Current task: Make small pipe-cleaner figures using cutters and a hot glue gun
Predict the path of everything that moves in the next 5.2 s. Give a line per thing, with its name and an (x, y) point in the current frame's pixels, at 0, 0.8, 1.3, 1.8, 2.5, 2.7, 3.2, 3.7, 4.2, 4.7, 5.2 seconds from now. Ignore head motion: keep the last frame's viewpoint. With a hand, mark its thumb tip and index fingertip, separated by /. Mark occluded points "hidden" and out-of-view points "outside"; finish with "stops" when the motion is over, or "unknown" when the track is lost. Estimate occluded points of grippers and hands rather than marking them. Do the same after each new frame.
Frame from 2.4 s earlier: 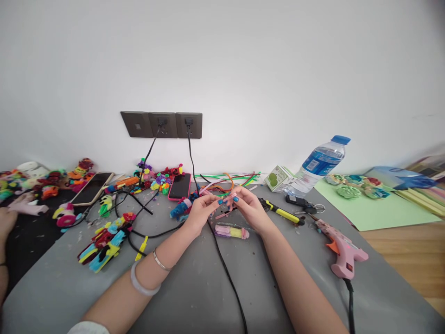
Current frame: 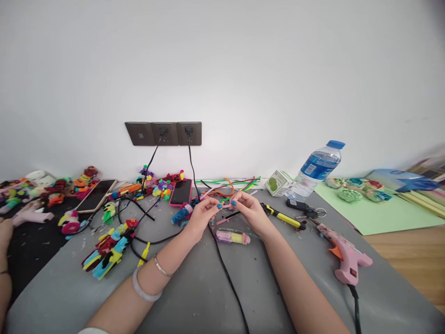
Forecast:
yellow, purple and pink pipe-cleaner figure: (233, 238) (233, 238) (233, 238) (233, 238) (233, 238) (233, 238) (233, 238) (234, 238) (233, 238) (228, 208) (238, 217)
pink hot glue gun: (347, 251) (347, 251) (347, 251) (347, 251) (347, 251) (347, 251) (347, 251) (347, 251) (347, 251) (347, 251) (364, 251)
short pink pipe-cleaner piece: (227, 204) (227, 203) (224, 205) (226, 207) (225, 209) (224, 212) (224, 210) (238, 200) (250, 226) stops
left hand: (223, 205)/(220, 207) (223, 204)/(223, 204) (221, 203)/(218, 206) (219, 209)/(220, 211) (221, 206)/(219, 208) (220, 210)/(219, 213) (218, 205)/(216, 208) (224, 236)/(225, 227) (221, 242)/(223, 235) (223, 212)/(226, 215) (232, 227)/(227, 219)
right hand: (233, 201)/(234, 204) (234, 199)/(235, 202) (229, 203)/(232, 208) (229, 202)/(232, 207) (227, 207)/(231, 212) (227, 211)/(231, 215) (229, 206)/(229, 208) (236, 197)/(237, 199) (259, 217)/(263, 222) (357, 269)/(368, 291) (352, 259)/(355, 268)

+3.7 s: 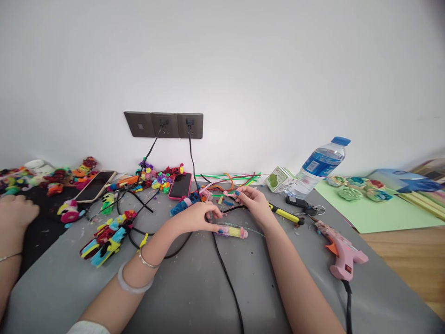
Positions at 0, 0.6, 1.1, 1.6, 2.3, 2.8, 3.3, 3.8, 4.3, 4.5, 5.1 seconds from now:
yellow, purple and pink pipe-cleaner figure: (232, 231) (230, 232) (226, 202) (236, 212) (231, 207) (232, 206) (232, 206) (231, 205) (230, 203) (229, 202) (228, 198)
pink hot glue gun: (343, 248) (343, 248) (343, 248) (360, 248) (275, 227) (272, 225) (272, 226) (272, 227) (271, 226) (271, 226) (364, 263)
short pink pipe-cleaner piece: (236, 194) (248, 220) stops
left hand: (221, 229)/(223, 221) (218, 235)/(220, 228) (221, 205)/(224, 209) (230, 220)/(224, 213) (226, 216)/(218, 210) (225, 215)/(218, 210) (224, 215)/(219, 210) (225, 214)/(218, 208) (224, 213)/(217, 207) (224, 211)/(216, 205) (223, 209)/(215, 203)
right hand: (235, 191)/(235, 193) (257, 212)/(260, 217) (351, 264)/(359, 285) (346, 254)/(348, 263) (260, 240)/(262, 246) (259, 242)/(258, 244) (258, 241)/(259, 247) (259, 243)/(265, 255) (259, 242)/(266, 254) (259, 242)/(264, 251) (352, 257)/(350, 259)

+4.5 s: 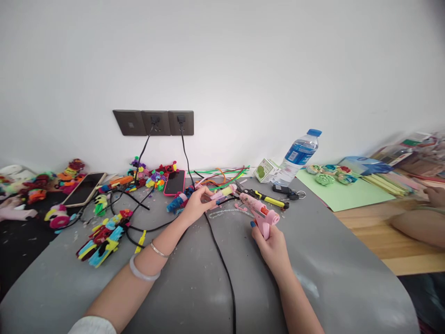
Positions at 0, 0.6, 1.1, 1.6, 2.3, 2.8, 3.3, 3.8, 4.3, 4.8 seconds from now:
pink hot glue gun: (261, 212) (336, 233) (324, 232) stops
short pink pipe-cleaner piece: (241, 207) (241, 207) (241, 207) (241, 207) (247, 185) (236, 180) (232, 182) stops
right hand: (252, 227)/(256, 235) (327, 229)/(327, 232) (314, 245)/(322, 248) (258, 211)/(252, 210) (247, 190)/(252, 191) (239, 184)/(239, 186) (235, 188)/(238, 189) (235, 188)/(240, 191) (236, 186)/(240, 188) (235, 187)/(235, 190)

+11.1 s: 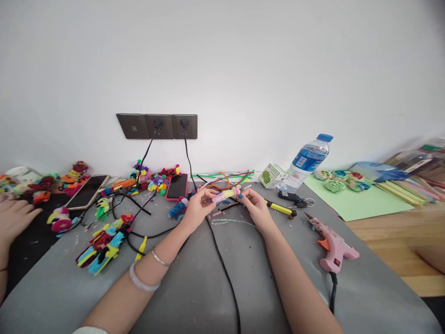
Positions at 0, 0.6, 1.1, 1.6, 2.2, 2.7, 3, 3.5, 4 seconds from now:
right hand: (240, 193)/(244, 201) (240, 194)/(241, 199) (240, 193)/(242, 199) (240, 193)/(243, 199) (241, 193)/(242, 199) (239, 194)/(240, 200) (239, 194)/(241, 200) (239, 194)/(241, 200) (241, 194)/(241, 190)

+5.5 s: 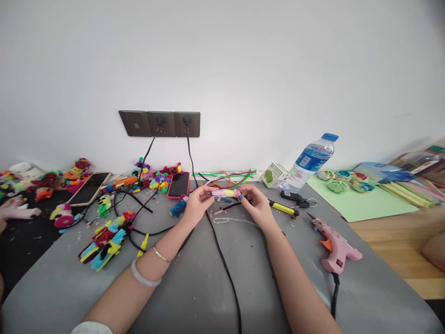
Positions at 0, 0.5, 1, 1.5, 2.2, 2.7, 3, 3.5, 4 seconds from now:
short pink pipe-cleaner piece: (238, 193) (238, 193) (238, 187) (230, 181) (237, 190) stops
left hand: (218, 198)/(215, 191) (218, 198)/(216, 191) (217, 192)/(213, 193) (211, 191)/(214, 193) (220, 193)/(221, 199) (223, 199)/(225, 201) (224, 199)/(225, 202) (225, 199)/(221, 203) (225, 199)/(221, 204)
right hand: (240, 195)/(239, 191) (239, 196)/(238, 191) (254, 189)/(250, 181) (250, 189)/(247, 182) (241, 193)/(243, 197) stops

